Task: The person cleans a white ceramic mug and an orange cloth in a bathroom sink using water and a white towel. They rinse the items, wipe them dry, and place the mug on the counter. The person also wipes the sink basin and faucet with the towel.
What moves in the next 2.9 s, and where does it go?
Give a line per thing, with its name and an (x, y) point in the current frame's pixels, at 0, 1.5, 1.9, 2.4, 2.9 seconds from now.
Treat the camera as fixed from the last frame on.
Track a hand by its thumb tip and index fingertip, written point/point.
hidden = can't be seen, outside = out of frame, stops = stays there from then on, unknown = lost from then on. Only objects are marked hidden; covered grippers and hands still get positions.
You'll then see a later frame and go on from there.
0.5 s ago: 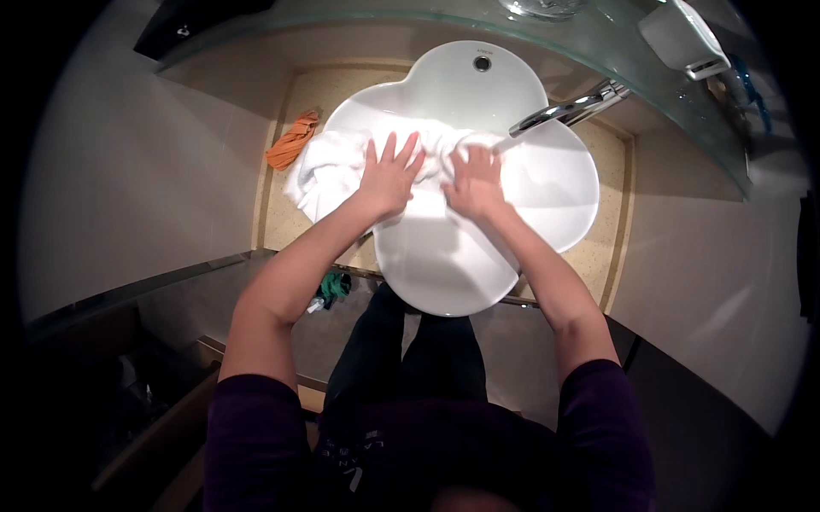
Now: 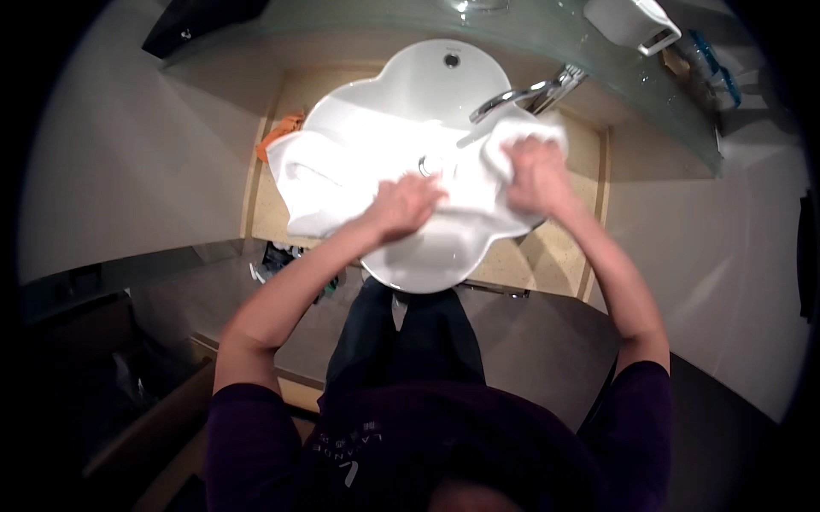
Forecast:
white towel: (391, 179) (321, 265) (339, 266) (332, 311) (459, 333)
left hand: (429, 220)/(443, 201) (328, 317)/(339, 290) (341, 309)/(351, 288) (336, 342)/(349, 329) (423, 361)/(436, 339)
right hand: (514, 194)/(505, 165) (323, 224)/(318, 202) (355, 242)/(353, 208) (328, 277)/(314, 259) (501, 308)/(509, 287)

